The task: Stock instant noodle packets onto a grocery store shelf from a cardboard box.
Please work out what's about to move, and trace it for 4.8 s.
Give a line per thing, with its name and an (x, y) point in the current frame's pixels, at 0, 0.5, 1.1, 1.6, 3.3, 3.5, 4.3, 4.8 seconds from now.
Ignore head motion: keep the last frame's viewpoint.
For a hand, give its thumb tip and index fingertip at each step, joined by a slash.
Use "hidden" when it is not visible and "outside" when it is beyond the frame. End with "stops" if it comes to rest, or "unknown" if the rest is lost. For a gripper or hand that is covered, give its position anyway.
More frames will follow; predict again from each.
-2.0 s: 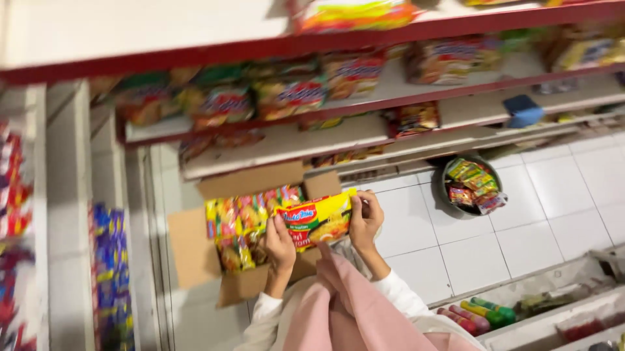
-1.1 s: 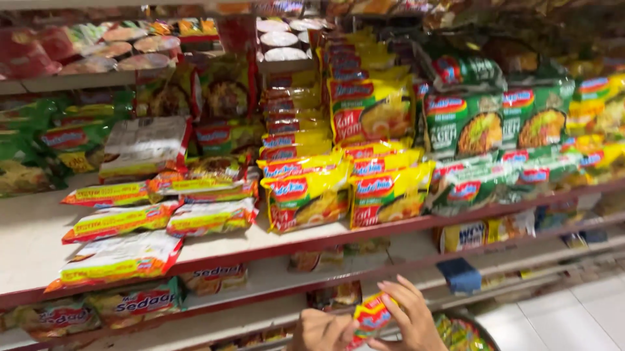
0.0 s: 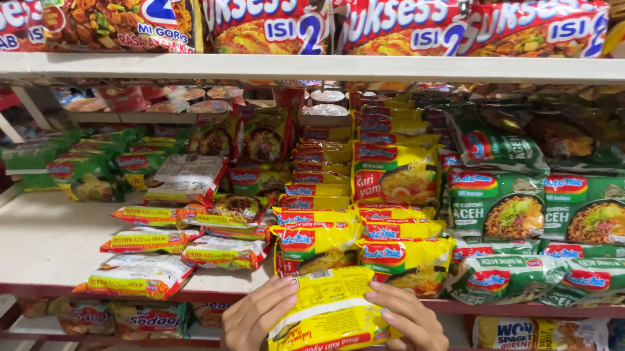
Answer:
yellow Indomie noodle packet: (327, 310) (312, 284) (319, 257) (306, 249) hidden hidden hidden hidden
left hand: (287, 311)/(292, 291) (265, 285)/(278, 257) (286, 273)/(273, 250) (286, 263)/(265, 254) (277, 333)/(266, 323) outside outside outside
right hand: (384, 339)/(393, 307) (352, 295)/(356, 285) (344, 273)/(344, 248) (340, 258)/(338, 233) unknown

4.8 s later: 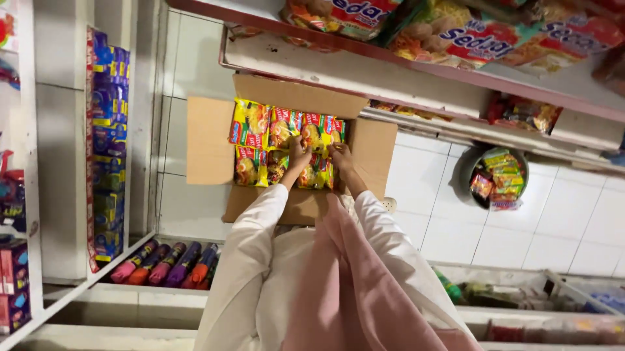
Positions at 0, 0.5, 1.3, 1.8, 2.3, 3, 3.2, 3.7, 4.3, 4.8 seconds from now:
yellow Indomie noodle packet: (318, 133) (317, 129) (332, 145) (325, 143) (323, 144) (267, 182) (236, 190) (186, 213) (221, 169) (271, 153)
yellow Indomie noodle packet: (250, 124) (250, 124) (250, 124) (250, 124) (250, 124) (250, 124) (250, 124) (256, 106) (288, 126) (301, 157)
left hand: (312, 142)/(302, 133) (307, 129)/(302, 131) (296, 133)/(303, 142) (286, 133)/(289, 133) (280, 130)/(285, 133) (258, 189)/(259, 183) (229, 201)/(228, 188) (183, 227)/(179, 215) (199, 190)/(204, 162) (253, 164)/(267, 138)
right hand: (329, 145)/(333, 142) (323, 140)/(327, 133) (364, 132)/(364, 136) (365, 136)/(367, 134) (369, 134)/(362, 135) (293, 161)/(287, 166) (285, 138)/(275, 145) (255, 116)/(266, 118) (298, 152)/(300, 138) (300, 184)/(305, 163)

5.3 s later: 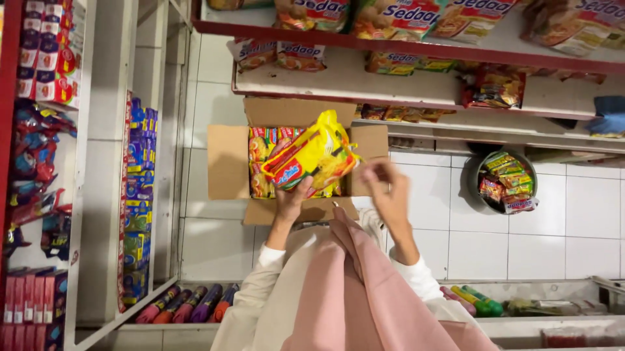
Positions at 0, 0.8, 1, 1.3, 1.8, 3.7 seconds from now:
yellow Indomie noodle packet: (298, 151) (339, 152) (346, 149) (361, 158) (439, 167) hidden
yellow Indomie noodle packet: (314, 161) (353, 175) (359, 173) (372, 181) (450, 188) outside
left hand: (312, 177)/(284, 147) (338, 189)/(321, 149) (344, 187)/(325, 149) (355, 195)/(341, 152) (425, 203)/(424, 160) unknown
right hand: (358, 175)/(361, 169) (393, 157)/(393, 159) (400, 163)/(401, 156) (391, 189)/(406, 159) (448, 209)/(469, 153) outside

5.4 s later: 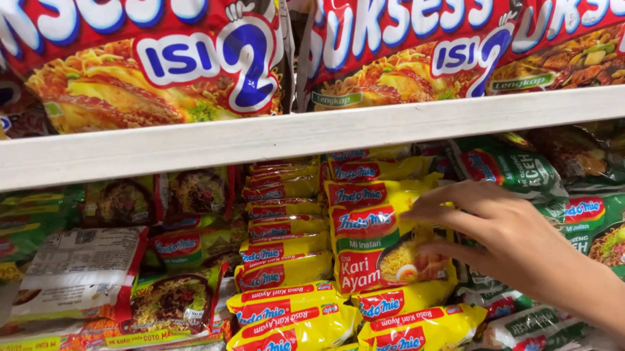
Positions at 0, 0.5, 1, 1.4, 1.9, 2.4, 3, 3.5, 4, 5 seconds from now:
yellow Indomie noodle packet: hidden outside (451, 224) (407, 242) (416, 258) (409, 255) (420, 246) (358, 284) hidden hidden
yellow Indomie noodle packet: (389, 237) (400, 196) (400, 196) (400, 196) (400, 196) (400, 196) (400, 196) hidden hidden hidden
right hand: (426, 250)/(411, 210) (471, 332)/(436, 221) (494, 245)/(476, 190) (451, 245)/(434, 200) (450, 258)/(440, 217) (455, 266)/(454, 201) (482, 286)/(439, 251) unknown

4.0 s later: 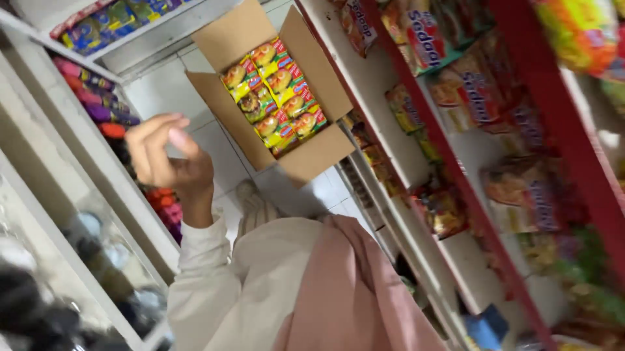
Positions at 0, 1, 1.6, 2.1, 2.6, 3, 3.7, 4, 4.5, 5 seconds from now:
yellow Indomie noodle packet: (281, 82) (281, 82) (288, 95) (258, 46) (229, 7) (243, 6) outside outside outside outside
yellow Indomie noodle packet: (256, 105) (256, 105) (256, 105) (270, 95) (285, 84) (285, 90) (266, 9) outside outside outside
left hand: (172, 123)/(178, 122) (235, 57)/(239, 59) (281, 98)/(282, 84) (257, 32)/(262, 37) outside outside outside outside outside outside
right hand: (617, 226)/(600, 203) (309, 107)/(304, 108) (284, 103)/(285, 111) (281, 67)/(270, 73) (265, 56)/(269, 70) (284, 86)/(283, 97) (271, 18)/(274, 24) (274, 7)/(282, 13) outside outside

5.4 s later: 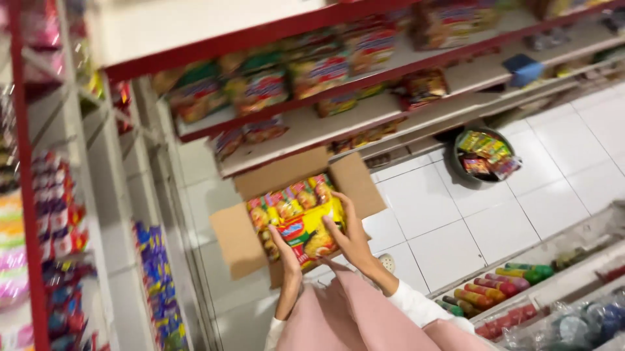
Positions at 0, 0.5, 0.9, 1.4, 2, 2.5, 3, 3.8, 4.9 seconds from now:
yellow Indomie noodle packet: (305, 216) (475, 173) (538, 142) (535, 84) outside outside outside outside outside
yellow Indomie noodle packet: (311, 235) (468, 194) (527, 164) (525, 108) outside outside outside outside outside
left hand: (267, 232)/(276, 220) (457, 201)/(438, 180) (518, 168)/(499, 152) (515, 122)/(500, 103) outside outside outside outside outside
right hand: (323, 219)/(332, 193) (492, 182)/(499, 166) (551, 161)/(538, 161) (559, 100)/(549, 98) outside outside outside outside outside

